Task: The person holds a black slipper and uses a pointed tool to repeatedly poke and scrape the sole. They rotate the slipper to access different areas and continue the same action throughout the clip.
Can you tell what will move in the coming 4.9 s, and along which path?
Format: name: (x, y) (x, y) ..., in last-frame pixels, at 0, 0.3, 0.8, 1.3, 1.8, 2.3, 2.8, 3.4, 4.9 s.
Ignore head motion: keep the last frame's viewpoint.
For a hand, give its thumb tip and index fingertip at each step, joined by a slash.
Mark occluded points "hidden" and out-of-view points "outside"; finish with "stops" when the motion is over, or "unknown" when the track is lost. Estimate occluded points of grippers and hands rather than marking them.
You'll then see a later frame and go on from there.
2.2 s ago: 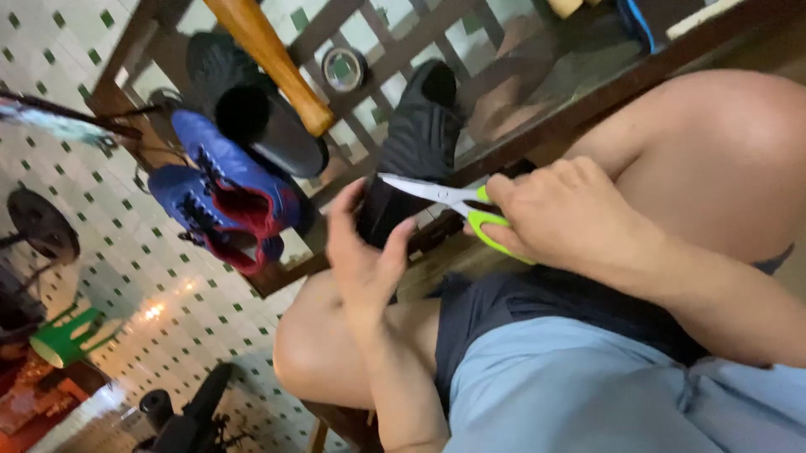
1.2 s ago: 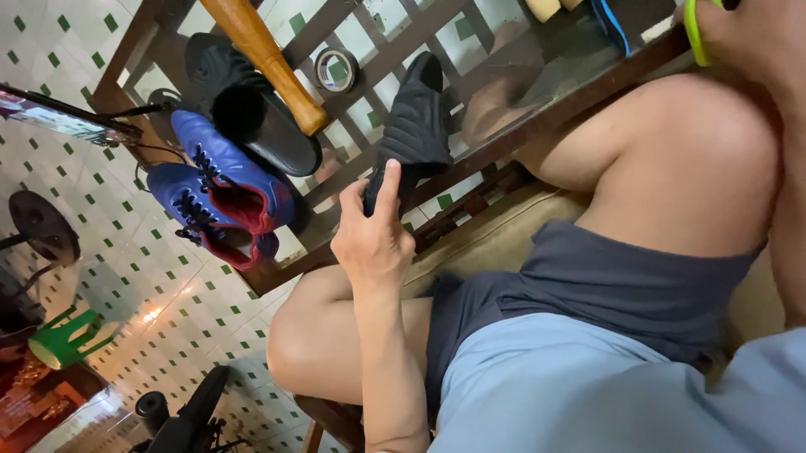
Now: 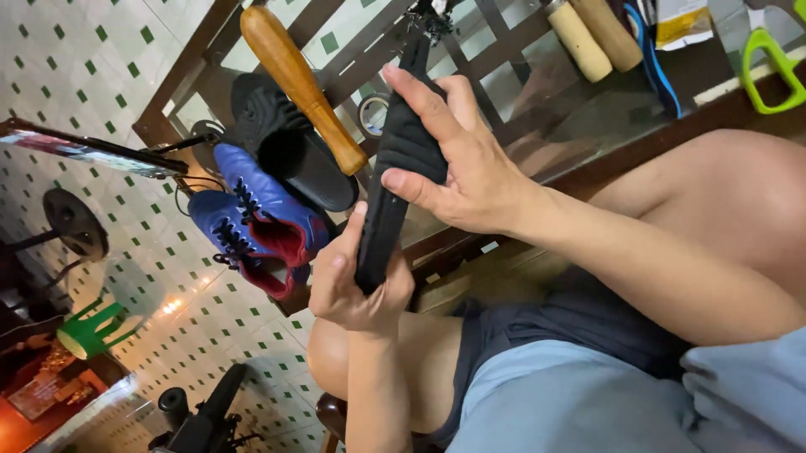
black slide slipper: (401, 157) (403, 139) (404, 168) (339, 225) (392, 224) (388, 237) (404, 236) (418, 232) (415, 234)
left hand: (385, 226)/(337, 267) (386, 210)/(324, 234) (391, 212)/(294, 232) (335, 214)/(226, 227) (369, 217)/(295, 181) (284, 225)/(296, 191) (333, 197)/(308, 178) (419, 202)/(321, 163) (327, 194)/(323, 168)
right hand: (391, 181)/(392, 75) (384, 230)/(423, 49) (437, 151)/(424, 85) (427, 238)/(395, 183) (438, 269)/(388, 183) (439, 286)/(386, 208) (442, 278)/(396, 220) (433, 264)/(412, 233) (448, 267)/(400, 225)

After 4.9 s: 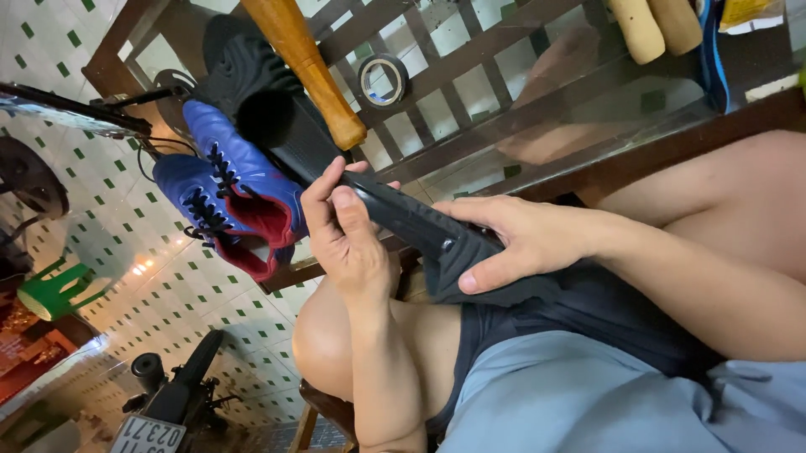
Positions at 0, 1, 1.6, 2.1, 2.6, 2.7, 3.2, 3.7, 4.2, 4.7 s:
black slide slipper: (441, 245) (419, 260) (445, 289) (454, 248) (455, 245) (462, 232) (426, 177) (454, 167) (455, 164) (473, 161)
left hand: (344, 196)/(339, 164) (305, 225)/(316, 224) (445, 387)/(424, 318) (453, 335)/(408, 265) (407, 269)/(388, 200) (425, 293)/(403, 201) (475, 284)/(413, 192) (499, 281)/(456, 187) (495, 270)/(460, 188) (506, 270)/(484, 194)
right hand: (477, 285)/(421, 231) (486, 309)/(417, 212) (449, 253)/(438, 184) (463, 228)/(454, 251) (470, 216)/(487, 296) (468, 196)/(490, 282) (497, 186)/(498, 67) (475, 232)/(487, 97) (478, 192)/(479, 104) (476, 203)/(511, 93)

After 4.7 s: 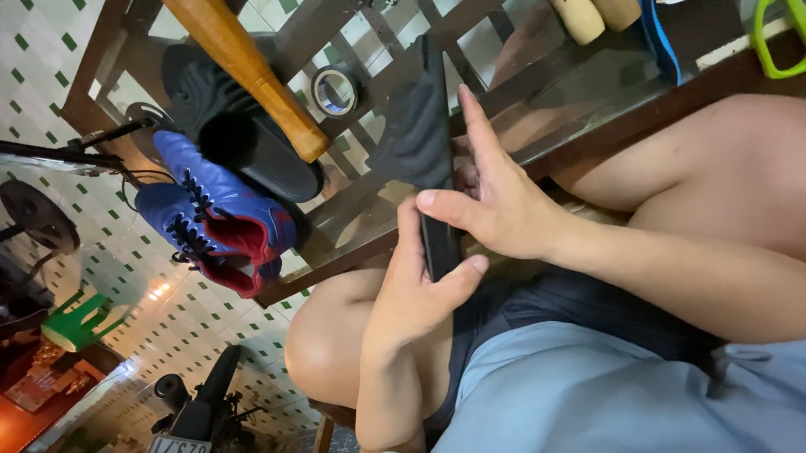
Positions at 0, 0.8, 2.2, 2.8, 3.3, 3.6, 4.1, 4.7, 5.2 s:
black slide slipper: (428, 164) (432, 151) (403, 226) (395, 230) (286, 224) (169, 148) (283, 208) (413, 187) (417, 188)
black slide slipper: (237, 123) (237, 123) (237, 123) (237, 123) (237, 123) (237, 123) (237, 123) (240, 132) (225, 188)
left hand: (474, 268)/(446, 194) (477, 274)/(433, 177) (412, 223)/(322, 164) (372, 205)/(335, 174) (261, 204)/(207, 188) (134, 151)/(74, 105) (256, 208)/(212, 164) (223, 151)/(172, 119) (199, 210)/(180, 183)
right hand: (435, 205)/(457, 90) (434, 186)/(443, 79) (422, 250)/(395, 156) (436, 297)/(414, 152) (449, 306)/(401, 179) (438, 264)/(403, 213) (421, 273)/(382, 174) (415, 206)/(395, 203) (414, 198)/(396, 191)

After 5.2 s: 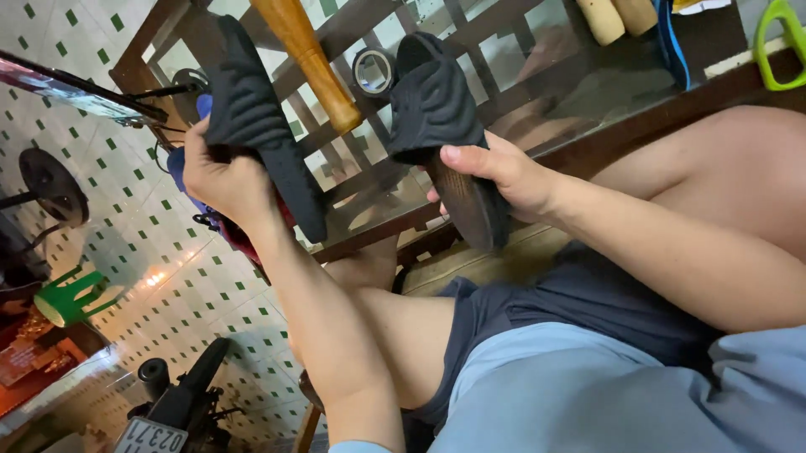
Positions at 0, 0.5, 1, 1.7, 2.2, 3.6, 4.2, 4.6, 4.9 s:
black slide slipper: (446, 141) (286, 86) (234, 49) (244, 44) stops
black slide slipper: (262, 132) (203, 237) (209, 233) (248, 236) (312, 207) (380, 136) (361, 130) (366, 106) (358, 115)
awl with pale wooden handle: (601, 19) (601, 19) (601, 19) (601, 19) (601, 19) (601, 19) (552, 92) (516, 147) (486, 192)
left hand: (235, 147)/(225, 112) (191, 213)/(196, 198) (201, 229)/(187, 215) (230, 231)/(217, 219) (298, 216)/(276, 188) (371, 155)/(382, 138) (368, 139)/(374, 115) (377, 127)/(391, 116) (374, 130)/(388, 119)
right hand: (443, 146)/(424, 146) (302, 130)/(291, 42) (263, 65)/(257, 3) (258, 182)/(260, 134) (372, 297)/(356, 200) unknown

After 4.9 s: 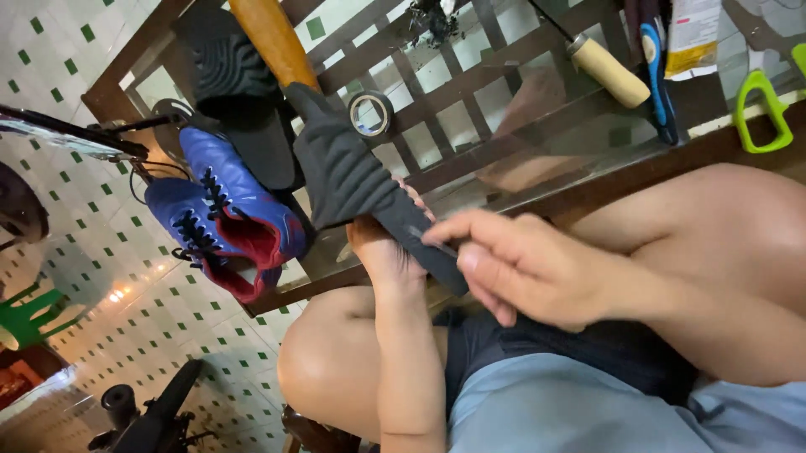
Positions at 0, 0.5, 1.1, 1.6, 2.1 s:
black slide slipper: (363, 189) (357, 187) (349, 183) (345, 190) (349, 180)
awl with pale wooden handle: (485, 268) (513, 294) (506, 291) (507, 291) (502, 286)
left hand: (374, 190)/(387, 180) (370, 183)/(381, 172) (372, 186)/(381, 173) (365, 185)/(375, 169) (361, 180)/(369, 163)
right hand: (471, 256)/(431, 238) (477, 269)/(426, 209) (467, 259)/(426, 206) (469, 257)/(429, 202) (472, 253)/(446, 209)

